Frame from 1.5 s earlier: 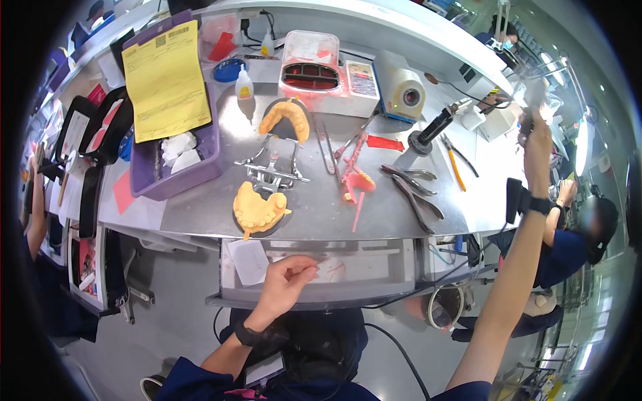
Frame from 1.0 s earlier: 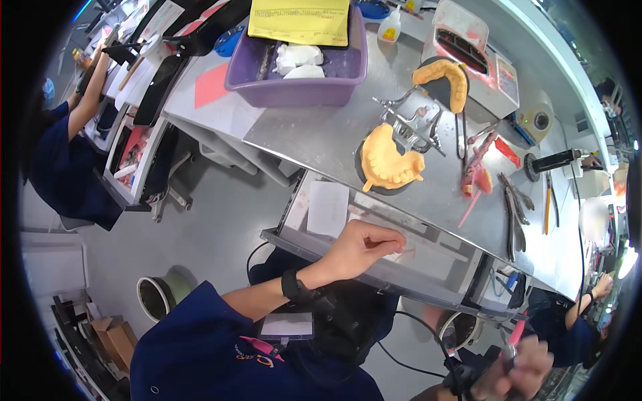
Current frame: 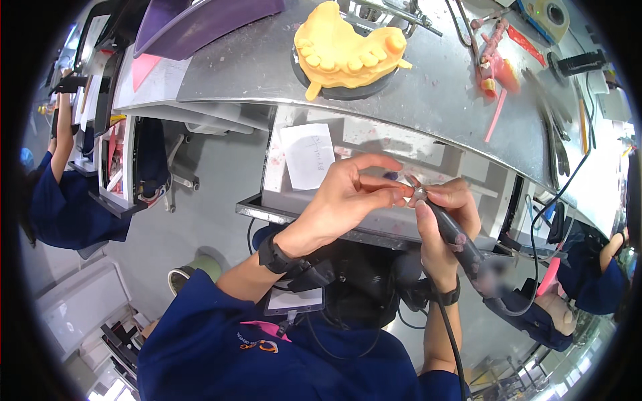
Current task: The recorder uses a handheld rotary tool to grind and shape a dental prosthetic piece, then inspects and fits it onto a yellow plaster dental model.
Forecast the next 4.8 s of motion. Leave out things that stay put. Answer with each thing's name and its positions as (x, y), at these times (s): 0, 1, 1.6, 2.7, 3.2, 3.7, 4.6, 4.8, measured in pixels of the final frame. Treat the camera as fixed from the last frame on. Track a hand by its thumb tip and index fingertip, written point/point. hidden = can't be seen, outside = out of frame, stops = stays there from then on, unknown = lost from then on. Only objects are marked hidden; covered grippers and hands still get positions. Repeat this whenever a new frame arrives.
left hand: (395, 194)/(400, 168) (391, 191)/(401, 182) (392, 192)/(403, 181) (396, 186)/(405, 179) (394, 182)/(404, 177) (391, 180)/(403, 176) (401, 186)/(408, 177) (399, 184)/(406, 180)

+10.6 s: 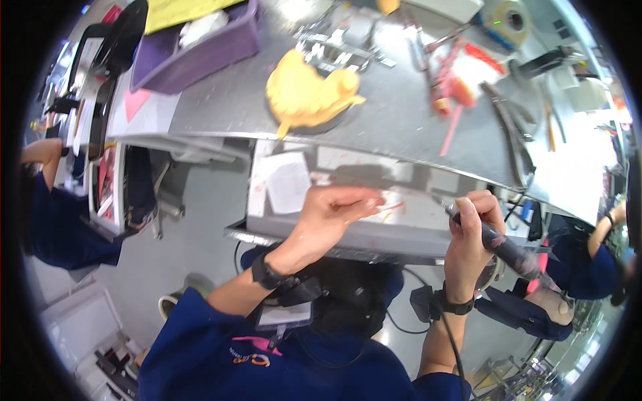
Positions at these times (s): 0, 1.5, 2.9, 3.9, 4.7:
black corded rotary handpiece: (502, 247) (487, 115) stops
small dental prosthetic piece: (382, 199) (363, 97) (353, 53) (329, 122) (342, 144)
yellow dental model on metal articulator: (313, 92) (337, 104) (340, 90) (329, 131) (338, 123)
left hand: (373, 205)/(379, 196) (315, 155)/(307, 68) (332, 155)/(313, 32) (301, 150)/(311, 113) (321, 170)/(332, 156)
right hand: (459, 202)/(463, 211) (380, 104)/(382, 87) (366, 49)/(380, 26) (331, 168)/(342, 95) (506, 147)/(518, 135)

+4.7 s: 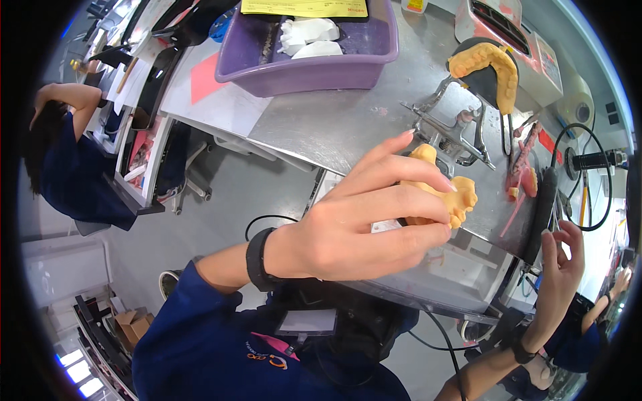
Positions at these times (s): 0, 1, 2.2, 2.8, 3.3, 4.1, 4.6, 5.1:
black corded rotary handpiece: (545, 206) (476, 305) (463, 310) (463, 308) (465, 311) (460, 311) (459, 312) (464, 309)
small dental prosthetic piece: (449, 219) (432, 265) (421, 265) stops
yellow dental model on metal articulator: (441, 190) (413, 170) stops
left hand: (419, 232)/(443, 231) (425, 262)/(431, 252) (411, 262)/(423, 250) (414, 261)/(423, 248) (418, 258)/(428, 249) stops
right hand: (548, 233)/(560, 223) (454, 287)/(467, 272) (429, 278)/(439, 276) stops

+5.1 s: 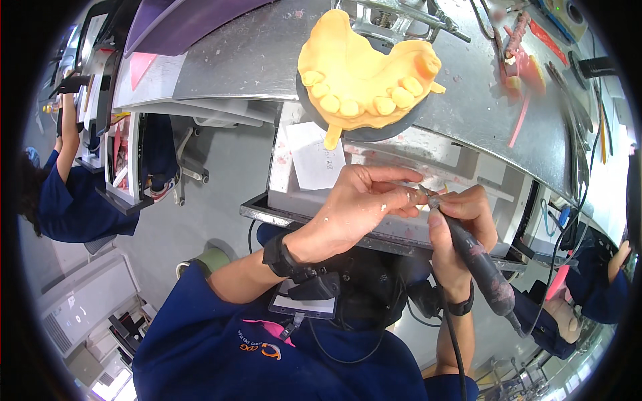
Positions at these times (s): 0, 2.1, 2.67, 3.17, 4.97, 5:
black corded rotary handpiece: (476, 259) (579, 109) stops
small dental prosthetic piece: (421, 204) (458, 95) outside outside hidden hidden
yellow dental model on metal articulator: (367, 79) (394, 84) (401, 63) hidden (451, 53) (453, 56)
left hand: (410, 196)/(422, 179) (387, 147)/(364, 13) (401, 145)/(354, 0) unknown
right hand: (429, 218)/(443, 213) (473, 108)/(482, 105) outside unknown

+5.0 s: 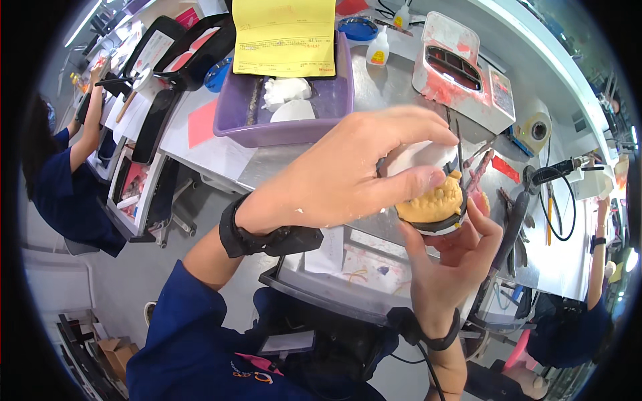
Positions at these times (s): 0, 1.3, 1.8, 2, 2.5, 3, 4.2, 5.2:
yellow dental model on metal articulator: (429, 198) (431, 188) (432, 189) (431, 189) (427, 190) (429, 196) (441, 197) (454, 204)
left hand: (430, 178)/(443, 136) (413, 204)/(435, 189) (414, 208)/(435, 188) (402, 203)/(422, 183) (361, 115)/(358, 100) (418, 234)/(450, 143) (432, 219)/(457, 159) (430, 228)/(455, 206)
right hand: (405, 231)/(465, 202) (395, 241)/(461, 182) (396, 249)/(461, 187) (395, 249)/(458, 187) (410, 238)/(464, 188) (429, 243)/(468, 190) (405, 248)/(475, 198) (515, 244)/(543, 224)

